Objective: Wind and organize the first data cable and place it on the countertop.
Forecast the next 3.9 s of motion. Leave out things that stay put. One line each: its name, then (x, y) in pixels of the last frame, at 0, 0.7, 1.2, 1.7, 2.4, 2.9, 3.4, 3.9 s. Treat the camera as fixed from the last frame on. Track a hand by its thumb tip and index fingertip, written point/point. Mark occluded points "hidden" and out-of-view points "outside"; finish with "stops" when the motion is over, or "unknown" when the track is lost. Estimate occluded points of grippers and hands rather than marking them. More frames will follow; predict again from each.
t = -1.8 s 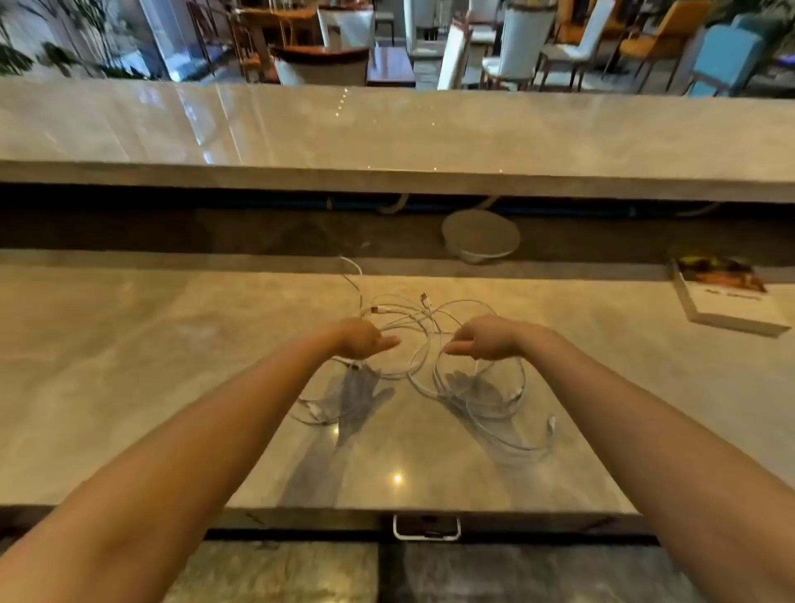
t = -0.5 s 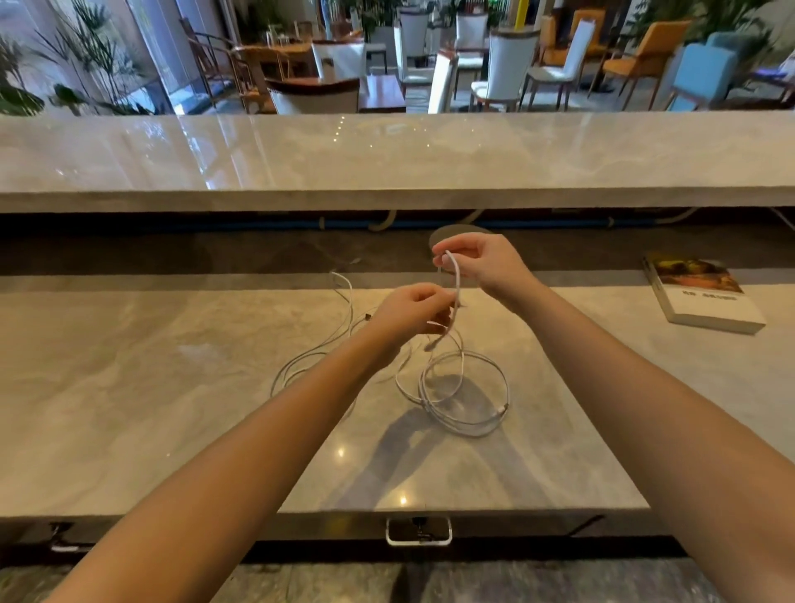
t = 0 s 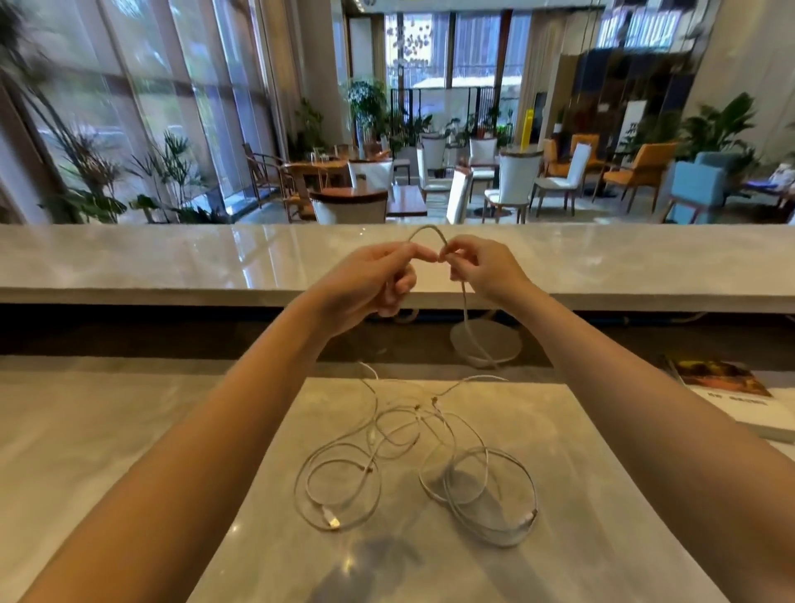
white data cable: (462, 292) (372, 332) (422, 234) (379, 262) (362, 272) (359, 260) (338, 290) (356, 326)
left hand: (414, 242)/(437, 259) (331, 210)/(355, 211) (354, 238)/(371, 267) (291, 188)/(310, 190) (359, 257)/(369, 288) (317, 214)/(328, 228) (362, 294)/(361, 310) (348, 289)/(349, 309)
right hand: (445, 252)/(438, 255) (379, 341)/(384, 348) (389, 205)/(392, 204) (426, 316)/(419, 338) (380, 244)/(390, 235) (406, 309)/(401, 332) (369, 307)/(379, 305) (414, 294)/(415, 285)

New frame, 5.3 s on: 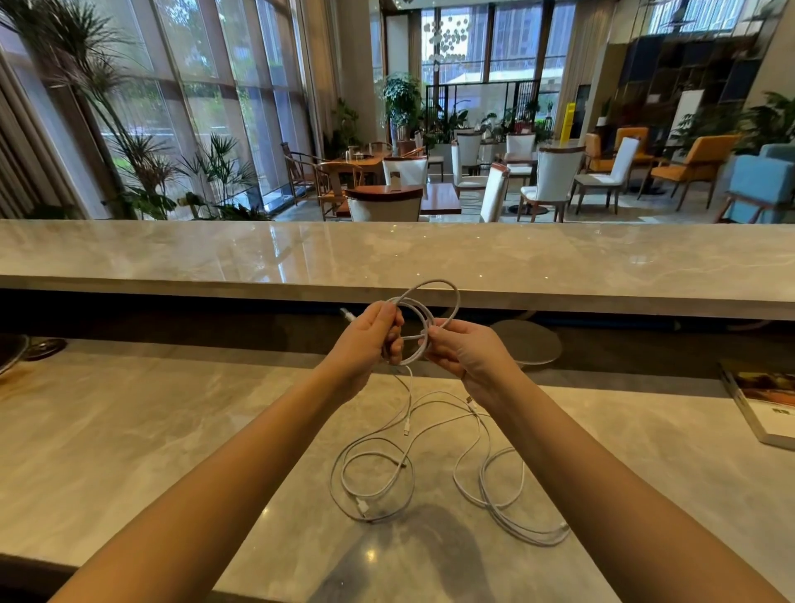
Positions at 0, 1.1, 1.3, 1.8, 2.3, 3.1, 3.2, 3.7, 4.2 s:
white data cable: (414, 326) (420, 342) (420, 338) (413, 332) (391, 349) (418, 338) (415, 339) (427, 345) (436, 361)
left hand: (391, 305)/(405, 325) (406, 328)/(415, 347) (401, 320)/(411, 334) (397, 321)/(405, 337) (366, 342)/(380, 344) (395, 320)/(415, 319) (395, 325)/(414, 321) (406, 333)/(418, 338) (413, 346)/(429, 345)
right hand: (428, 332)/(419, 327) (424, 325)/(412, 335) (432, 335)/(414, 333) (402, 359)/(405, 357) (501, 318)/(485, 315) (425, 384)/(424, 383) (427, 378)/(422, 375) (432, 355)/(435, 341) (440, 374)/(430, 370)

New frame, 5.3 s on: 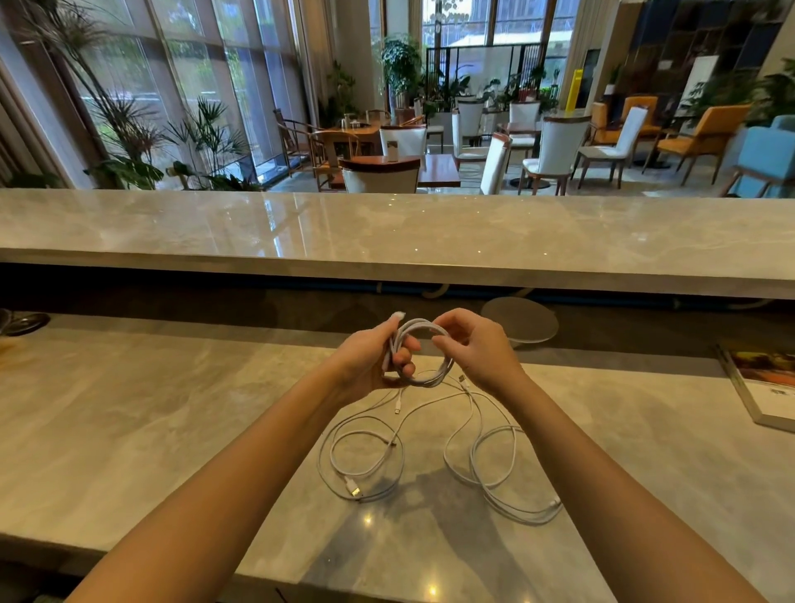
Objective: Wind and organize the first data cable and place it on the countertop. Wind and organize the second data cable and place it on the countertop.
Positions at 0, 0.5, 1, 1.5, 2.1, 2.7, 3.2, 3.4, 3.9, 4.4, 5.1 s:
white data cable: (420, 352) (414, 357) (415, 358) (408, 385) (287, 454) (286, 472) stops
white data cable: (429, 410) (429, 410) (429, 410) (429, 410) (429, 410) (429, 410) (333, 399) (340, 397) (391, 339) (433, 305) (405, 340)
left hand: (400, 317)/(421, 350) (411, 320)/(408, 359) (392, 331)/(415, 345) (385, 375)/(398, 368) (268, 450)/(272, 440) (264, 460)/(268, 447) (315, 445)/(326, 433) (351, 456)/(361, 441) (365, 313)/(380, 326) (337, 240)/(366, 231) (374, 305)/(392, 318)
right hand: (432, 336)/(427, 327) (419, 339)/(404, 329) (425, 343)/(417, 327) (425, 362)/(413, 365) (297, 434)/(300, 436) (297, 455)/(306, 461) (357, 477)/(362, 472) (361, 441)/(364, 442) (407, 323)/(400, 329) (443, 309)/(437, 323) (384, 295)/(386, 295)

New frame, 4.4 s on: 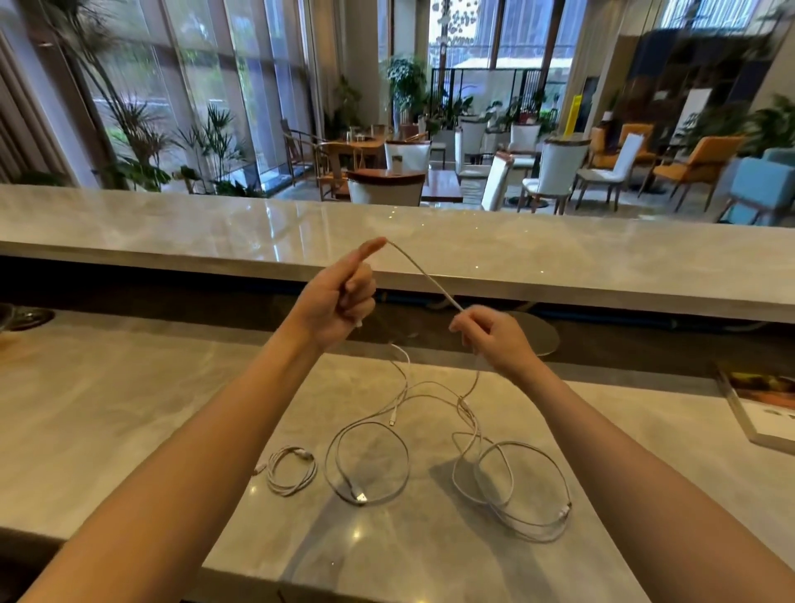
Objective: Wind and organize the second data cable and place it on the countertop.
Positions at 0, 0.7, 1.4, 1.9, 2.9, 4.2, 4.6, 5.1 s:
white data cable: (457, 311) (433, 341) (420, 243) (407, 290) (373, 313) (385, 335) (390, 321) (392, 337)
left hand: (361, 248)/(389, 240) (391, 311)/(408, 324) (365, 171)/(394, 165) (408, 278)/(418, 295) (377, 293)/(387, 312) (368, 304)/(374, 316) (372, 297)/(385, 317) (373, 313)/(383, 331)
right hand: (456, 318)/(450, 331) (404, 302)/(404, 302) (453, 298)/(438, 322) (414, 275)/(412, 268) (382, 311)/(380, 303) (419, 320)/(415, 318) (399, 322)/(388, 326) (391, 338)/(393, 345)

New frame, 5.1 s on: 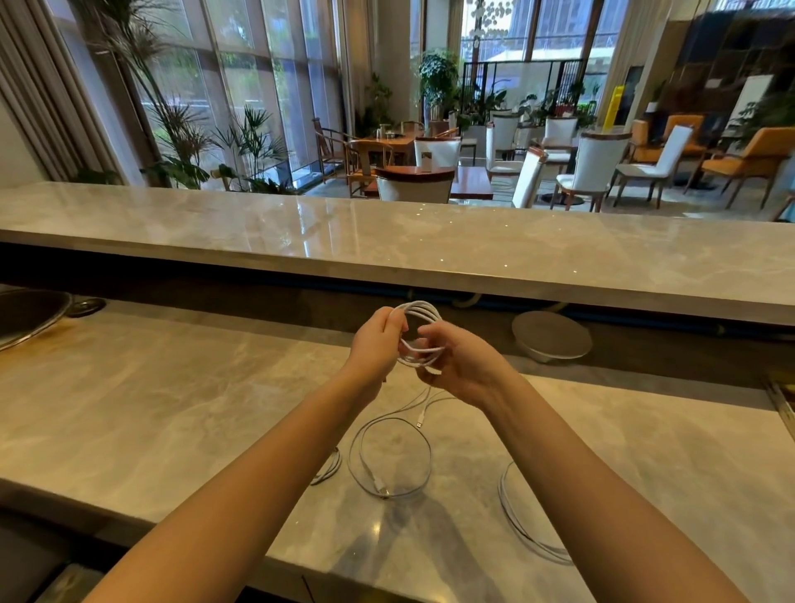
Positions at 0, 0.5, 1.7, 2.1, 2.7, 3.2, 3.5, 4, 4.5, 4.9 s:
white data cable: (419, 333) (403, 334) (407, 330) (416, 332) (421, 338) (416, 333) (413, 348) (412, 340) (414, 353) (411, 357)
left hand: (399, 309)/(409, 327) (373, 309)/(388, 325) (386, 322)/(398, 329) (391, 317)/(406, 333) (413, 328)/(424, 330) (381, 325)/(411, 322) (396, 332)/(411, 347) (406, 303)/(415, 338) (401, 321)/(412, 341) (394, 331)/(406, 348)
right hand: (417, 334)/(419, 341) (439, 337)/(433, 342) (414, 344)/(406, 344) (417, 341)/(410, 333) (434, 320)/(426, 330) (440, 322)/(424, 330) (422, 324)/(420, 310) (425, 321)/(412, 322) (425, 347)/(406, 344) (410, 363)/(417, 343)

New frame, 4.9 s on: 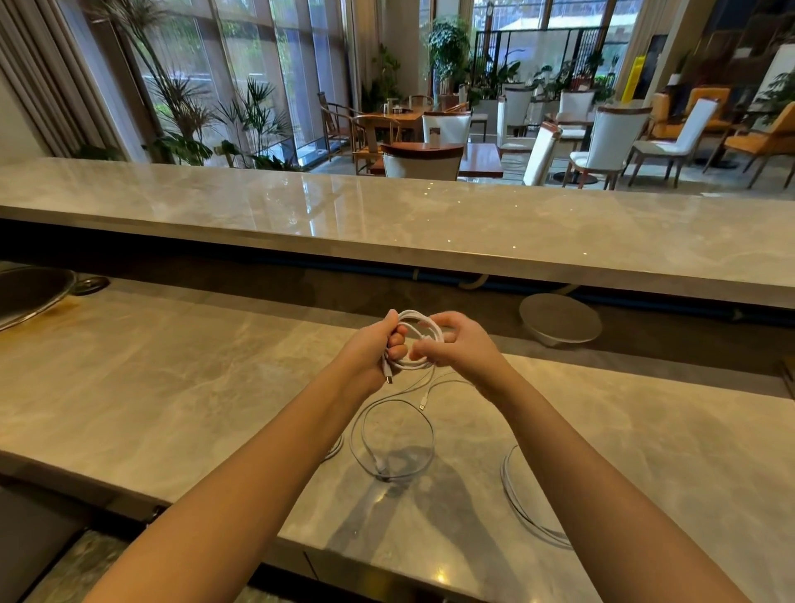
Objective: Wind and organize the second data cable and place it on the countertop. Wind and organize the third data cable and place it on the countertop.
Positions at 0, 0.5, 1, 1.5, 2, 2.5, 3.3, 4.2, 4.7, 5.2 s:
white data cable: (414, 339) (413, 342) (395, 349) (356, 380) (313, 426) (312, 438) stops
white data cable: (393, 431) (393, 431) (393, 431) (393, 431) (393, 431) (393, 431) (411, 443) (460, 247) (415, 184) (409, 156)
left hand: (396, 313)/(408, 331) (400, 311)/(411, 332) (383, 317)/(402, 329) (341, 378)/(348, 366) (295, 432)/(297, 422) (290, 420)/(283, 409) (392, 427)/(394, 435) (420, 122)/(446, 132) (407, 129)/(420, 146) (389, 120)/(405, 150)
right hand: (412, 346)/(420, 325) (413, 316)/(409, 330) (423, 328)/(410, 338) (379, 366)/(371, 368) (329, 419)/(327, 420) (356, 423)/(353, 409) (460, 457)/(459, 445) (466, 245)/(449, 266) (412, 178)/(413, 187) (434, 115)/(436, 144)

